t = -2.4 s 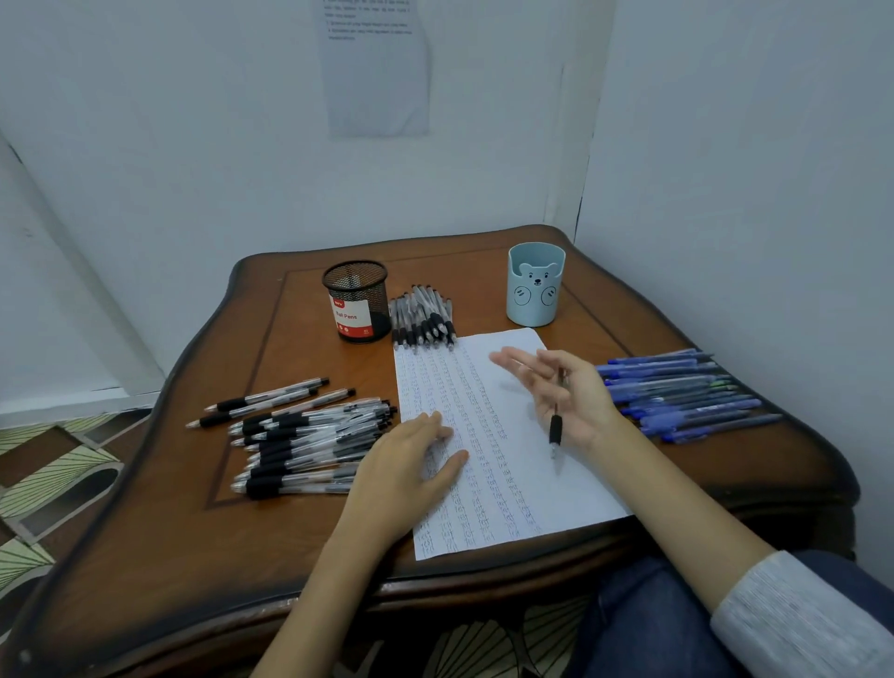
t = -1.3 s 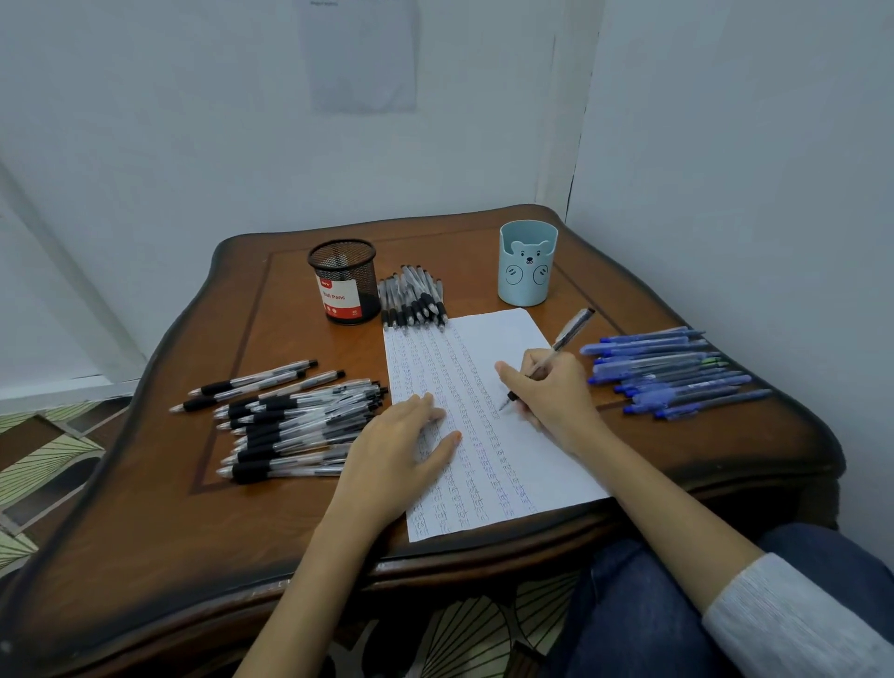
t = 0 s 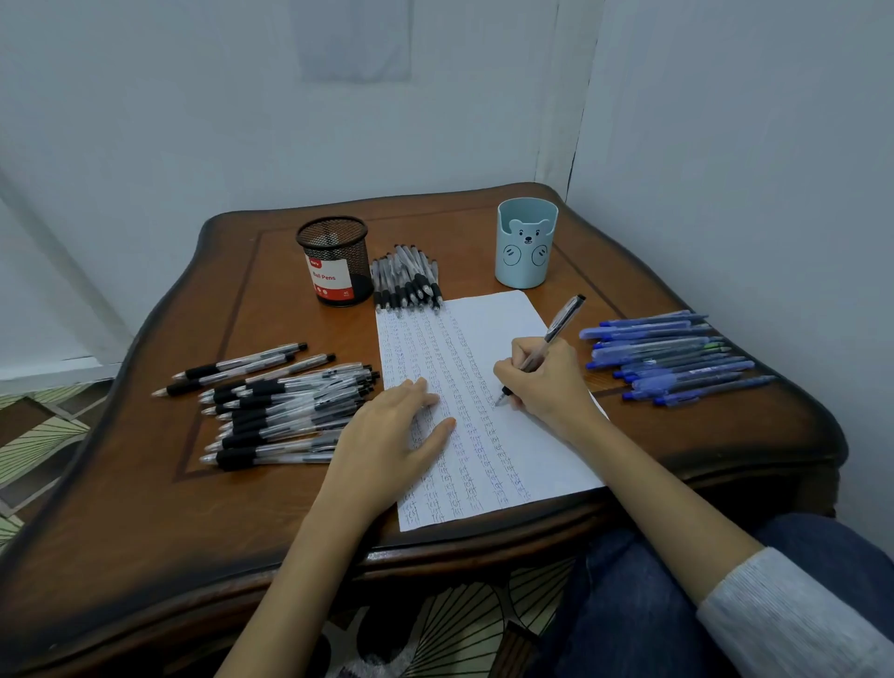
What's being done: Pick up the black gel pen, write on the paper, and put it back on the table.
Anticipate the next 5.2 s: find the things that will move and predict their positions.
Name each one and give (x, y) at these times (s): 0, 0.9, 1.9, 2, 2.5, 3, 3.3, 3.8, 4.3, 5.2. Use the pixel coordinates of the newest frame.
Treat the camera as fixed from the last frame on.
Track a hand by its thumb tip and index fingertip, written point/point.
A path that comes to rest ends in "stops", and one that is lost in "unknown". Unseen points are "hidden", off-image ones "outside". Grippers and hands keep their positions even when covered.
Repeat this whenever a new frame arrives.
clear gel pen with black grip: (542, 347) (573, 328) (495, 330) (487, 320) (425, 271) (406, 277) stops
clear gel pen with black grip: hidden hidden hidden hidden hidden hidden hidden (325, 374) (340, 346) (543, 334)
left hand: (455, 421)/(441, 388) (454, 420)/(440, 387) (453, 414)/(440, 380) (453, 410)/(440, 377) (450, 404)/(441, 370) (448, 406)/(443, 369) (452, 407)/(444, 375) (451, 408)/(442, 382) stops
right hand: (505, 369)/(517, 381) (525, 324)/(535, 348) (489, 329)/(485, 329) (481, 316)/(480, 319) (417, 267)/(420, 265) (396, 263)/(403, 257) (402, 274)/(399, 269) (375, 364)/(367, 357) (383, 331)/(378, 328) (518, 278)/(499, 272)

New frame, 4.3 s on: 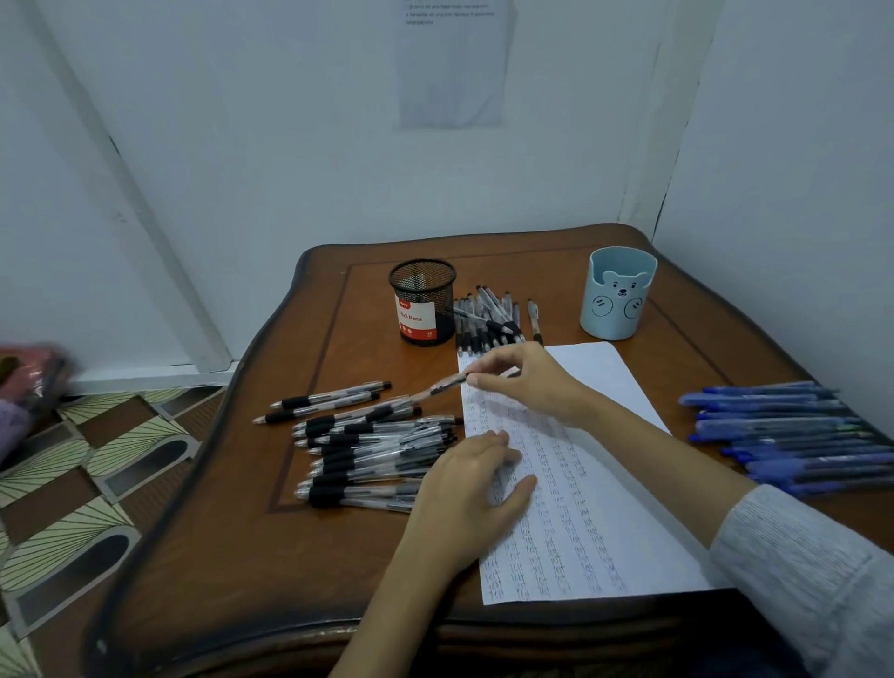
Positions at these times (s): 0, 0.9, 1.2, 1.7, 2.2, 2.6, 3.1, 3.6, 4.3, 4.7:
clear gel pen with black grip: (426, 393) (642, 401) (622, 400) (655, 413) (643, 414) (640, 415) (640, 415) (641, 414) (658, 412) (637, 425)
right hand: (468, 380)/(463, 377) (616, 338)/(594, 329) (616, 360)/(576, 392) (571, 415)/(608, 449) (588, 433)/(609, 457) (586, 437)/(607, 461) (589, 440)/(605, 459) (588, 441)/(605, 459) (653, 375)/(619, 390) (623, 389)/(596, 394)

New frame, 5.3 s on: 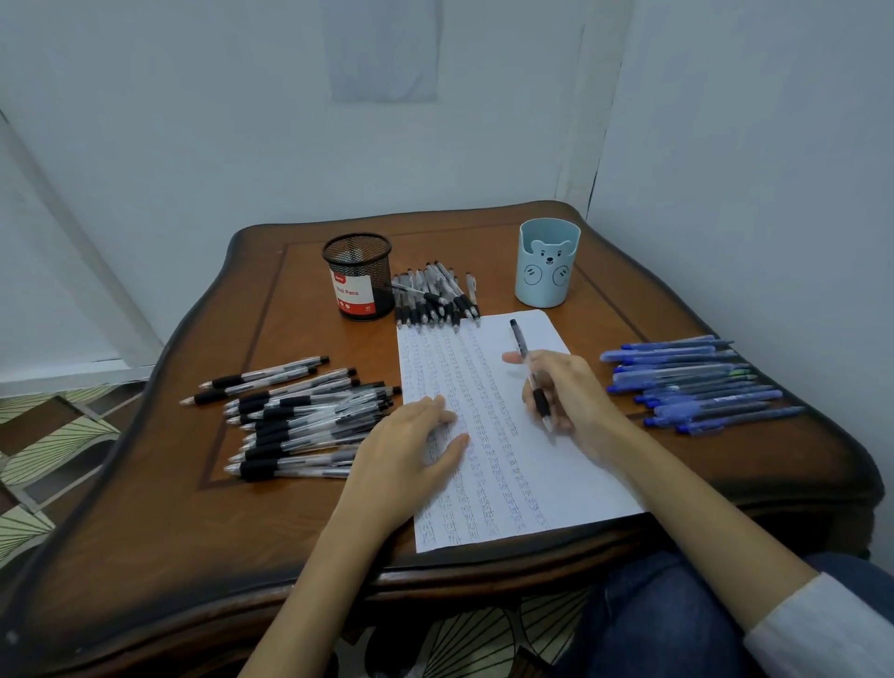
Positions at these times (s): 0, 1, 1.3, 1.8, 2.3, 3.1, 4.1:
clear gel pen with black grip: (531, 376) (456, 288) (451, 284) hidden hidden hidden hidden
clear gel pen with black grip: hidden hidden hidden (341, 400) (365, 367) (599, 333) (568, 376)
left hand: (470, 435)/(460, 405) (471, 431)/(466, 403) (463, 433)/(460, 417) (337, 425)/(331, 400) (320, 421)/(319, 395) (491, 448)/(489, 429) (498, 463)/(490, 431)
right hand: (525, 362)/(500, 361) (451, 285)/(448, 281) (465, 306)/(454, 302) (378, 381)/(373, 379) (418, 327)/(410, 340) (580, 329)/(528, 336) (526, 394)/(546, 410)

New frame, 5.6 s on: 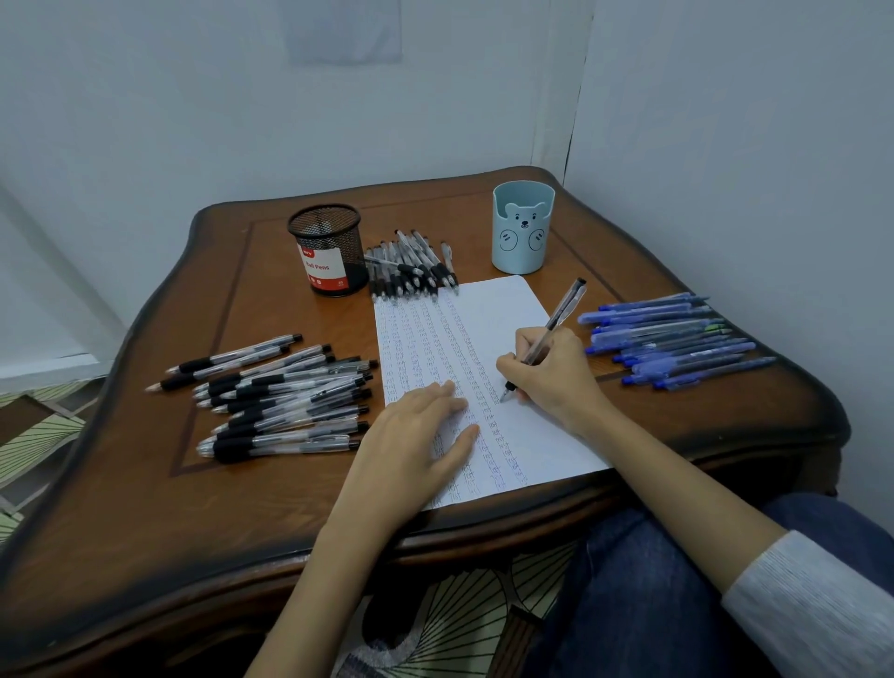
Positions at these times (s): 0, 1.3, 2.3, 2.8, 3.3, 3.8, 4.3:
clear gel pen with black grip: (545, 338) (527, 344) (432, 258) (423, 251) hidden hidden hidden
clear gel pen with black grip: hidden hidden hidden hidden (322, 380) (346, 357) (541, 336)
left hand: (478, 428)/(468, 397) (475, 419)/(468, 388) (454, 393)/(446, 356) (453, 397)/(445, 362) (331, 396)/(326, 367) (300, 397)/(294, 370) (412, 398)/(407, 379)
right hand: (506, 359)/(524, 372) (520, 323)/(496, 317) (424, 254)/(430, 247) (443, 288)/(431, 289) (373, 379)/(355, 362) (386, 310)/(375, 313) (534, 263)/(498, 270)

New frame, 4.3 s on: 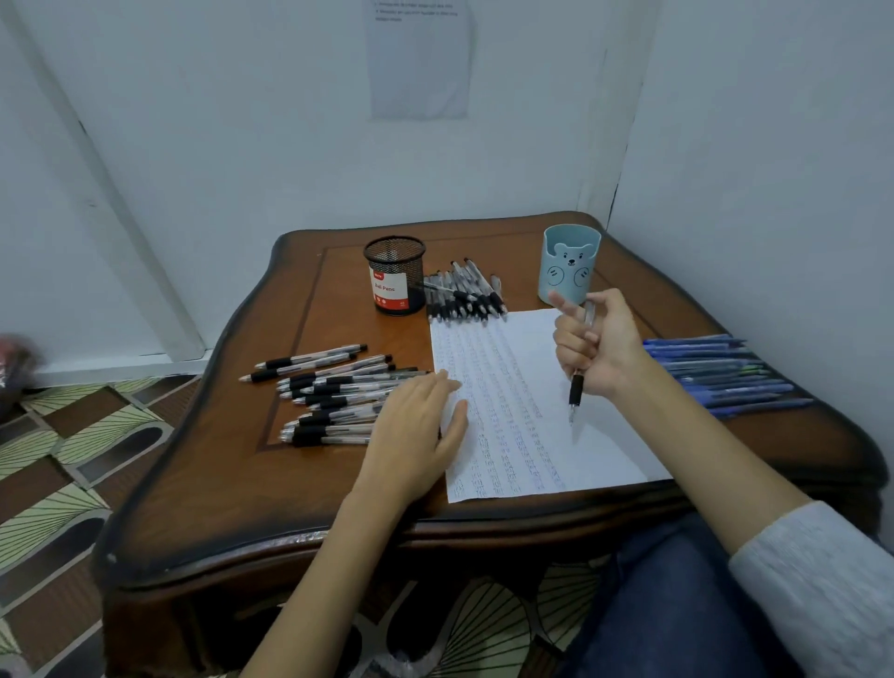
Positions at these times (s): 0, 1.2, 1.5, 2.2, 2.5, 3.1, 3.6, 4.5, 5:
clear gel pen with black grip: (583, 358) (584, 358) (583, 363) (582, 362) (585, 363) (588, 362) (593, 350) (558, 372) (513, 297)
left hand: (465, 403)/(459, 388) (509, 427)/(506, 399) (510, 428)/(506, 399) (509, 429)/(505, 399) (512, 430)/(505, 401) (508, 430)/(504, 400) (511, 430)/(507, 401) (504, 422)/(501, 398) (504, 374)/(486, 361)
right hand: (579, 295)/(546, 299) (547, 368)/(564, 386) (547, 380)/(568, 393) (548, 384)/(564, 391) (548, 381)/(567, 395) (548, 381)/(567, 390) (576, 328)/(563, 346) (548, 361)/(543, 339) (508, 302)/(513, 294)

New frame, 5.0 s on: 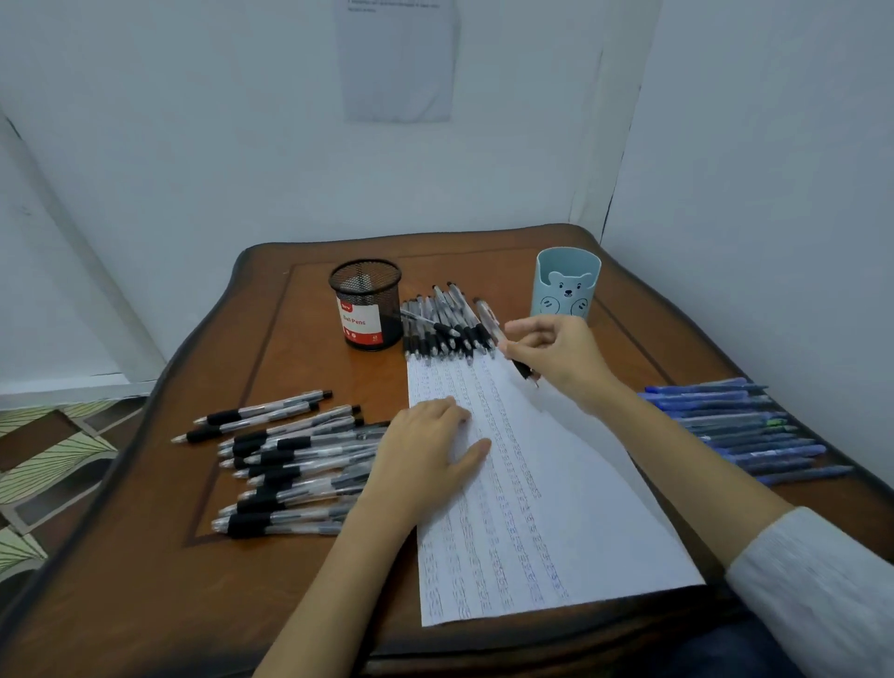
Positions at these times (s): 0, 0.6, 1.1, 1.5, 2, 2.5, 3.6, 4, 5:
clear gel pen with black grip: (506, 340) (469, 315) (466, 311) hidden hidden hidden hidden hidden hidden
clear gel pen with black grip: hidden hidden hidden (351, 453) (347, 464) (567, 426) (602, 439) stops
left hand: (495, 437)/(474, 414) (488, 434)/(476, 393) (469, 425)/(463, 419) (338, 450)/(335, 419) (315, 472)/(319, 440) (453, 503)/(443, 467) (501, 558)/(479, 476) stops
right hand: (499, 344)/(505, 333) (455, 310)/(460, 306) (472, 337)/(464, 335) (396, 429)/(388, 414) (400, 443)/(392, 441) (572, 348)/(557, 347) (525, 437)/(563, 468) (546, 455)/(567, 475) (547, 457)/(570, 477)

